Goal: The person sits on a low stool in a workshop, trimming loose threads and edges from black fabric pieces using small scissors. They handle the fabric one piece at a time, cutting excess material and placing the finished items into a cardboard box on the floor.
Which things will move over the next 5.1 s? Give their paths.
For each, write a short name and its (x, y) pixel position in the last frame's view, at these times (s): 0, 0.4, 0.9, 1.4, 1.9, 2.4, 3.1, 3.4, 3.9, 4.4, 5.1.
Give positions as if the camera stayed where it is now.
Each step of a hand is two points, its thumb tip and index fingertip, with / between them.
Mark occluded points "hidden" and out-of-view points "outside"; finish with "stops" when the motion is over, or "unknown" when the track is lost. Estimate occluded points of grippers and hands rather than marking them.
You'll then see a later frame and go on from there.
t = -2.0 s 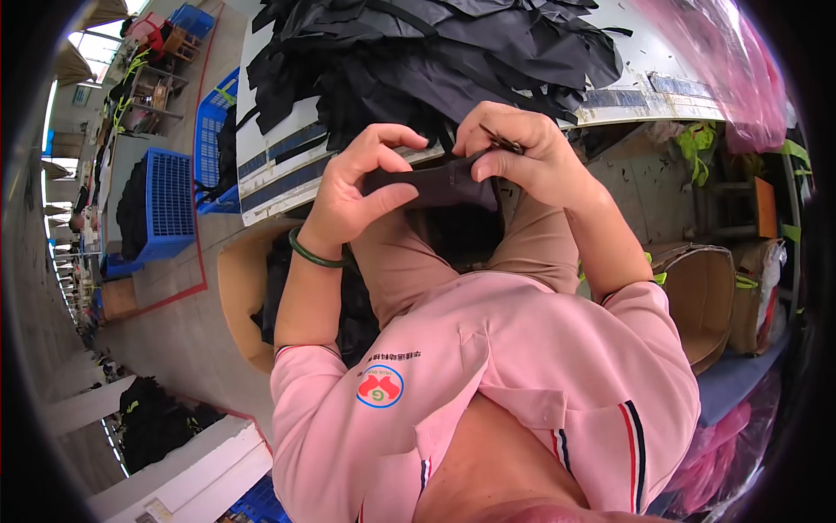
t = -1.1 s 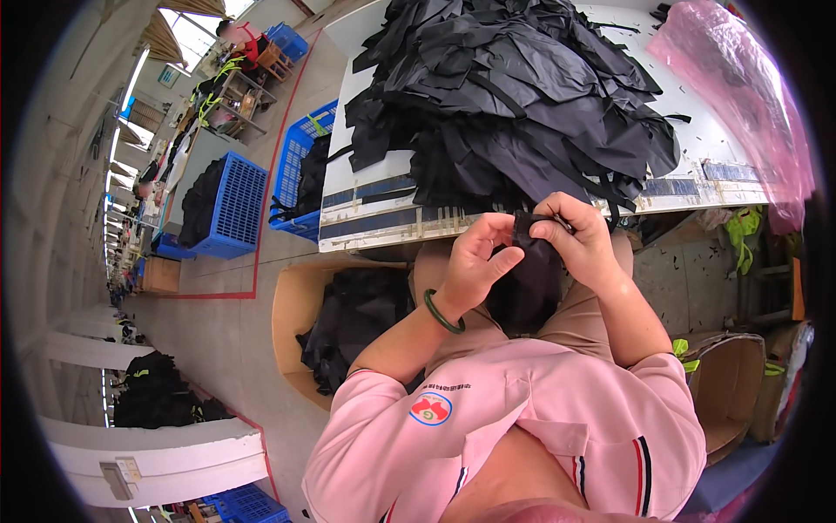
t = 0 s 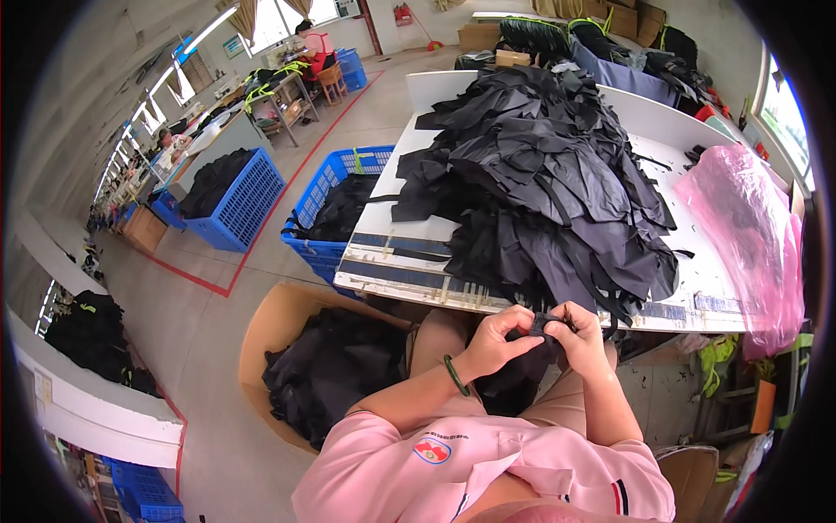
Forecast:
small thread scissors: (564, 318) (550, 313) (559, 318) (569, 317) (568, 318) (571, 324) (572, 323) (571, 323) (575, 324) (543, 323) (538, 328)
black fabric piece with strap: (520, 363) (513, 358) (520, 367) (528, 363) (528, 365) (523, 365) (525, 364) (526, 368) (527, 348) (525, 331) (528, 343)
left hand: (534, 343)/(535, 333) (523, 329)/(521, 327) (534, 343)/(529, 340) (529, 346)/(530, 338) (533, 340)/(532, 333) (532, 334)/(531, 328) (532, 337)/(534, 329) (537, 341)/(540, 335) (532, 323)/(531, 315) (522, 313)/(522, 299) (524, 319)/(523, 309)
right hand: (546, 324)/(549, 326) (535, 320)/(537, 317) (546, 329)/(545, 333) (552, 324)/(546, 319) (542, 334)/(544, 319) (545, 332)/(552, 327) (551, 326)/(558, 331) (549, 335)/(560, 338) (557, 331)/(559, 339) (538, 332)/(536, 348) (531, 337)/(533, 348)

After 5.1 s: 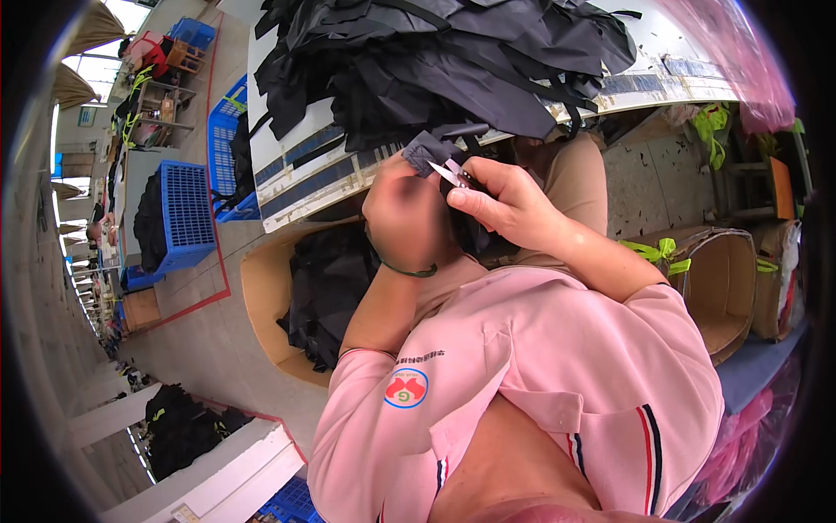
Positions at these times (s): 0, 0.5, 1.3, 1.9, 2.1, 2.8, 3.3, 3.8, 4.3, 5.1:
small thread scissors: (456, 177) (464, 172) (480, 171) (481, 182) (484, 184) (495, 198) (495, 209) (492, 212) (493, 214) (491, 180)
black fabric piece with strap: (456, 199) (458, 200) (461, 210) (462, 220) (463, 224) (466, 243) (463, 252) (460, 257) (459, 263) (469, 218)
left hand: (436, 171)/(425, 161) (447, 174)/(436, 164) (448, 196)/(443, 180) (459, 208)/(460, 188) (459, 211)/(462, 192) (445, 228)/(456, 215) (441, 232)/(452, 224) (444, 239)/(456, 231) (453, 244)/(464, 237) (467, 192)/(465, 178)
right hand: (448, 197)/(466, 202) (457, 192)/(476, 197) (475, 187)/(500, 196) (477, 206)/(507, 189) (480, 206)/(510, 192) (497, 230)/(513, 200) (497, 237)/(511, 206) (496, 238)/(518, 210) (498, 239)/(519, 215) (489, 210)/(518, 191)

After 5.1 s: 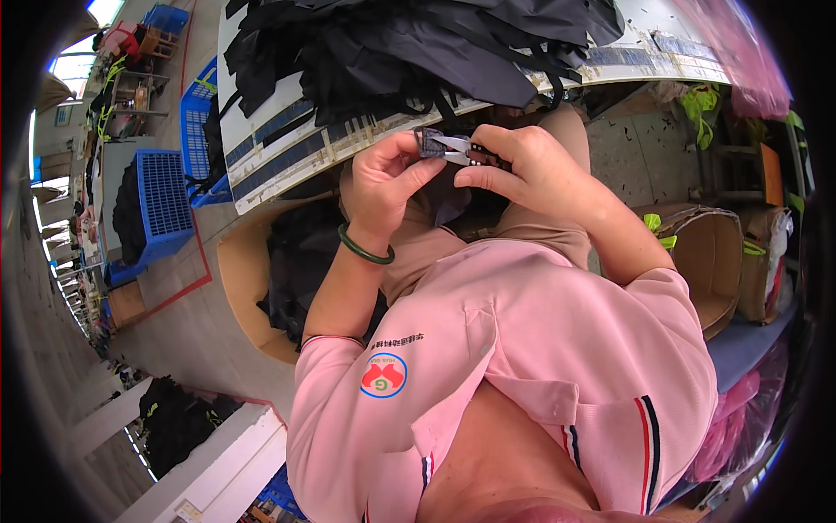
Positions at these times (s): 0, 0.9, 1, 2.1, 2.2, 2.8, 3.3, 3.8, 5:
small thread scissors: (465, 150) (485, 117) (486, 115) outside (441, 4) (483, 185) (495, 77) (452, 136) (517, 42)
black fabric piece with strap: (441, 191) (433, 190) (418, 195) hidden hidden hidden hidden hidden hidden
black fabric piece with strap: hidden hidden hidden outside outside (442, 164) (434, 153) (413, 152) (397, 148)
left hand: (439, 164)/(437, 149) (424, 181)/(426, 167) (414, 187)/(415, 176) (356, 185)/(361, 179) (366, 154)/(381, 146) (442, 99)/(436, 79) (397, 118)/(379, 99) (348, 138)/(345, 109) (367, 153)/(365, 116)
right hand: (462, 183)/(495, 162) (477, 145)/(494, 131) (480, 139)/(495, 123) outside (441, 13)/(441, 8) (458, 194)/(456, 173) (461, 94)/(461, 94) (435, 151)/(443, 161) (484, 53)/(481, 67)

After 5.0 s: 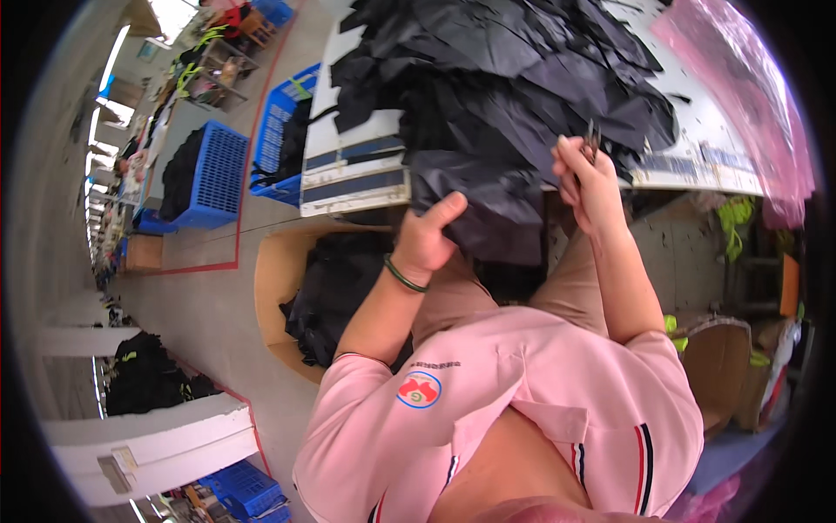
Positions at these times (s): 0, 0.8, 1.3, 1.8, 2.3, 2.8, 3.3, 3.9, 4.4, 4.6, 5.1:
small thread scissors: (590, 141) (538, 177) (560, 164) (558, 176) (529, 186) (533, 200) (548, 181) (542, 183) (534, 188) (537, 177) (521, 210)
black fabric piece with strap: (481, 203) (473, 207) (482, 191) (487, 235) (485, 240) (495, 256) (523, 231) (517, 242) (518, 253) (518, 241) (508, 232)
left hand: (458, 198)/(462, 169) (459, 210)/(455, 181) (420, 184)/(409, 168) (497, 210)/(485, 200) (498, 216)/(487, 205) (508, 221)/(516, 203) (512, 222)/(508, 195) (501, 210)/(500, 197) (505, 223)/(501, 215) (499, 210)/(493, 203) (496, 204)/(489, 194)
right hand: (564, 144)/(559, 155) (519, 193)/(520, 190) (526, 180)/(538, 183) (515, 188)/(523, 175) (519, 196)/(521, 167) (505, 224)/(512, 219) (523, 188)/(527, 182) (518, 194)/(513, 192) (518, 208)/(512, 210) (526, 196)/(524, 190) (511, 228)/(515, 238)

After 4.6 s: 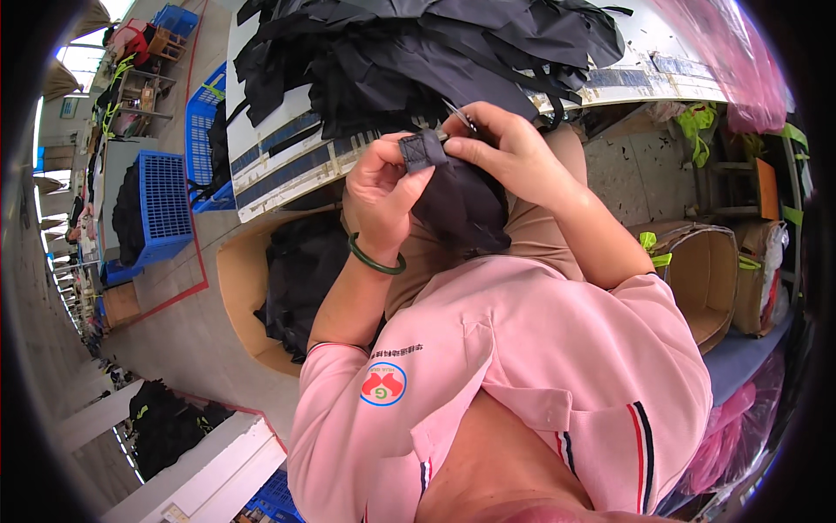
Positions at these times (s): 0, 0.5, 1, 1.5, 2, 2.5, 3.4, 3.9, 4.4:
small thread scissors: (464, 120) (452, 163) (449, 163) (454, 161) (472, 167) (479, 169) (482, 172) stops
black fabric piece with strap: (457, 199) (443, 191) (445, 195) (451, 199) (460, 208) (464, 211) stops
left hand: (426, 168)/(416, 162) (422, 162)/(410, 154) (429, 164)/(419, 157) (436, 170)/(428, 162) (440, 187)/(436, 172) (440, 188)/(439, 176) (447, 193)/(445, 180) stops
right hand: (455, 144)/(452, 138) (443, 188)/(453, 196) (436, 190)/(453, 179) (443, 186)/(458, 179) (470, 200)/(492, 181) (478, 204)/(500, 178) (480, 205)/(498, 175) (485, 207)/(499, 181) (488, 204)/(505, 175)

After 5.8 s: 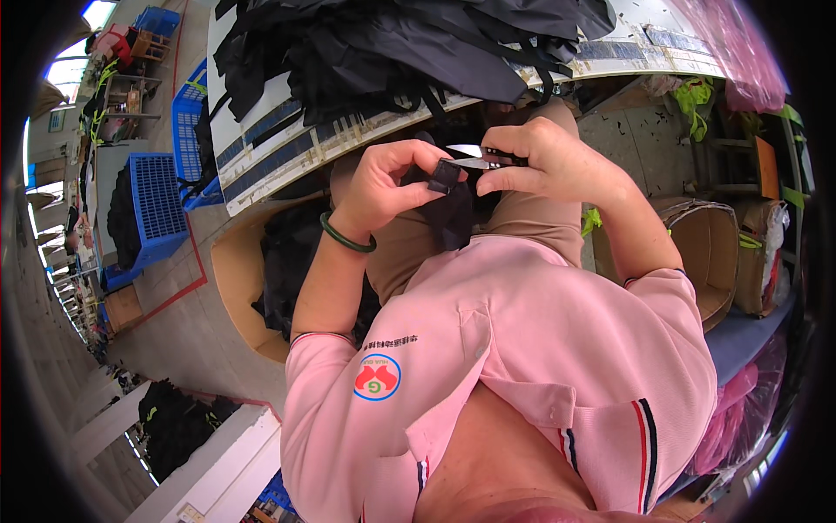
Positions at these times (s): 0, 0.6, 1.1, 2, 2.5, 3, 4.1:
small thread scissors: (482, 157) (476, 185) (477, 173) (462, 146) (461, 148) (464, 152) (490, 134)
black fabric piece with strap: (447, 209) (421, 237) (425, 236) (445, 196) (450, 195) (452, 197) (445, 200)
left hand: (443, 196)/(444, 183) (426, 215)/(434, 204) (437, 211)/(448, 199) (439, 154)/(434, 139) (444, 158)/(441, 140) (442, 159)/(442, 140) (434, 164)/(436, 144)
right hand: (482, 194)/(494, 166) (485, 220)/(499, 183) (480, 200)/(500, 170) (459, 183)/(488, 155) (459, 181)/(488, 153) (461, 181)/(493, 155) (479, 164)/(509, 144)

